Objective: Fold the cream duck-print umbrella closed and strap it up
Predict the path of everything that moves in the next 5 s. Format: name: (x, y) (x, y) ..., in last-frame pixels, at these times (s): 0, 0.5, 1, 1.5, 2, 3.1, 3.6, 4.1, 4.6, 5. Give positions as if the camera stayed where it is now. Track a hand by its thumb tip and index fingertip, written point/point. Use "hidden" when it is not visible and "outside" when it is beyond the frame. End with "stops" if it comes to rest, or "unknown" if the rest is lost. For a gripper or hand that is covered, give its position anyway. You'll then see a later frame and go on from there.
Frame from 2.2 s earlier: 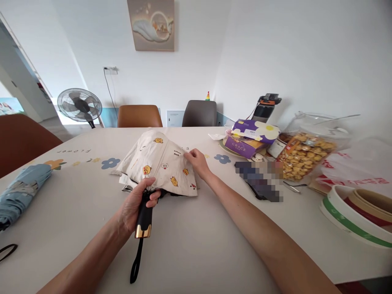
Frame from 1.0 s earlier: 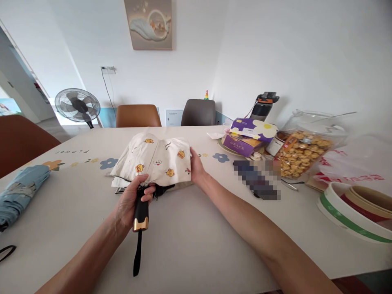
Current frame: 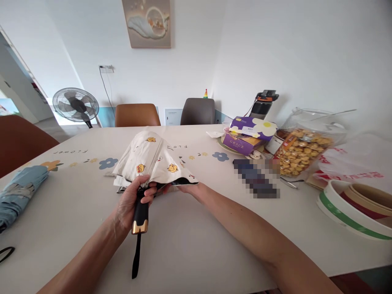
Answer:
cream duck-print umbrella: (148, 168) (148, 168) (148, 167) (149, 167) (146, 168) (154, 173) (164, 183) (165, 183) (164, 187) (171, 187)
left hand: (150, 178)/(149, 180) (150, 178)/(149, 179) (150, 176)/(149, 178) (151, 177)/(151, 180) (151, 176)/(150, 179) (155, 181)/(158, 183) (160, 183)/(167, 194) (162, 189)/(165, 192) (173, 197)/(168, 200) (175, 207)/(164, 217)

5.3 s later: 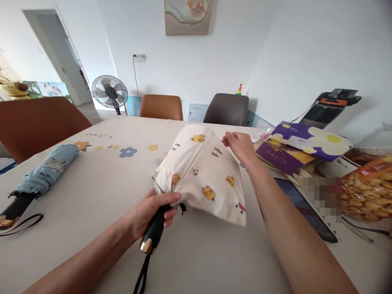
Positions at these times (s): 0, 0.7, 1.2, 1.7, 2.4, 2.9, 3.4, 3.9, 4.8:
cream duck-print umbrella: (184, 180) (169, 169) (172, 169) (169, 167) (173, 176) (180, 184) (162, 165) (162, 163) (177, 171)
left hand: (181, 195)/(177, 196) (169, 179)/(166, 179) (168, 179)/(165, 178) (167, 177)/(166, 177) (177, 185)/(174, 189) (181, 194)/(181, 205) (155, 170)/(155, 181) (159, 169)/(164, 182) (171, 179)/(171, 190)
right hand: (227, 134)/(223, 142) (204, 149)/(207, 156) (210, 136)/(201, 145) unknown

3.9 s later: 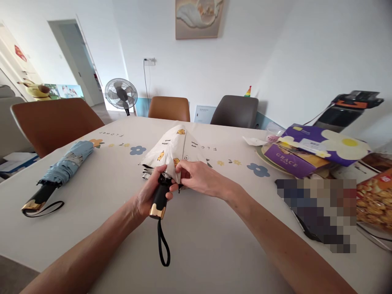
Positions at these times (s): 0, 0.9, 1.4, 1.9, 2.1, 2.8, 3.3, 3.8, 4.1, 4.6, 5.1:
cream duck-print umbrella: (171, 160) (185, 168) (193, 182) (199, 185) (202, 184) (193, 181) (176, 167) (180, 170) (179, 172) stops
left hand: (167, 166)/(172, 178) (179, 175)/(179, 186) (185, 190)/(186, 204) (187, 192)/(189, 208) (190, 191)/(192, 192) (190, 194)/(181, 199) (177, 179)/(169, 184) (183, 185)/(178, 188) (180, 195)/(182, 193) (187, 188)/(185, 195) (187, 188)/(179, 193)
right hand: (185, 179)/(179, 177) (202, 147)/(205, 144) (217, 134)/(211, 131) (214, 140)/(217, 141) (217, 138)/(220, 140) (215, 133)/(219, 144) (207, 142)/(208, 153) (204, 121)/(204, 125) (171, 126)/(176, 125) (178, 131)/(183, 133) (185, 119)/(192, 110)

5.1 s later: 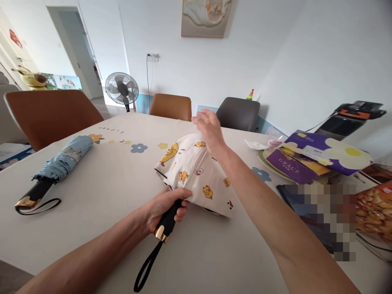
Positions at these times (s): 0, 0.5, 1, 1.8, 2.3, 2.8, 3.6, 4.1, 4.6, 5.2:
left hand: (192, 191)/(183, 195) (185, 184)/(178, 186) (183, 183)/(176, 185) (184, 182)/(176, 188) (184, 182)/(177, 187) (185, 182)/(177, 187) (197, 196)/(187, 202) (190, 184)/(182, 195) (185, 182)/(177, 195) (182, 179)/(173, 194)
right hand: (193, 119)/(199, 109) (218, 155)/(215, 157) (220, 161)/(219, 166) (231, 148)/(211, 156) (225, 155)/(219, 156) (234, 149)/(238, 155) (186, 137)/(185, 133) (212, 139)/(213, 137) unknown

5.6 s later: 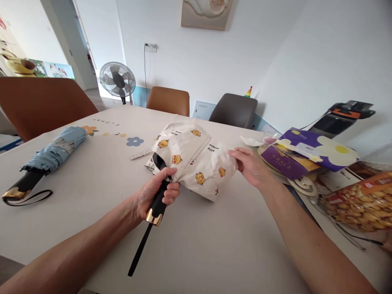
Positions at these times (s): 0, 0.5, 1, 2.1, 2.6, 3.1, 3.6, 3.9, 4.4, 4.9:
cream duck-print umbrella: (178, 160) (177, 157) (175, 157) (180, 169) (184, 169) (188, 172) (191, 173) (193, 173) (191, 180) (173, 172)
left hand: (176, 171)/(167, 185) (175, 168)/(165, 183) (174, 167)/(164, 180) (186, 181)/(183, 190) (187, 181)/(180, 192) (190, 190)/(180, 197) (188, 192)/(176, 203) (192, 187)/(193, 197) (198, 200)/(192, 195) (184, 185)/(175, 185)
right hand: (231, 148)/(234, 153) (231, 149)/(231, 146) (217, 158)/(212, 158) (187, 133)/(185, 132) (204, 117)/(208, 115) (193, 130)/(201, 139) (199, 131)/(205, 138) (199, 131)/(209, 135) (191, 139)/(192, 134) (202, 126)/(206, 134)

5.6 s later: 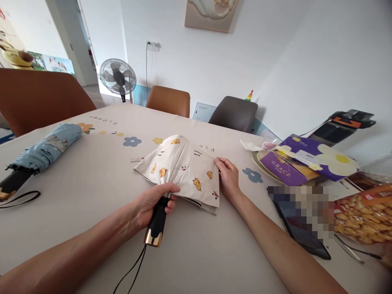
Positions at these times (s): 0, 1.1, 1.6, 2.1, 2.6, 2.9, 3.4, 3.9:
cream duck-print umbrella: (172, 173) (170, 168) (172, 170) (174, 176) (178, 177) (180, 177) (180, 177) (173, 168)
left hand: (179, 188)/(171, 187) (175, 182)/(167, 182) (178, 175)/(170, 182) (176, 172)/(176, 189) (166, 167)/(179, 196) (165, 163)/(180, 197) (182, 176)/(181, 191) (173, 166)/(174, 180)
right hand: (216, 160)/(214, 161) (206, 162)/(200, 165) unknown

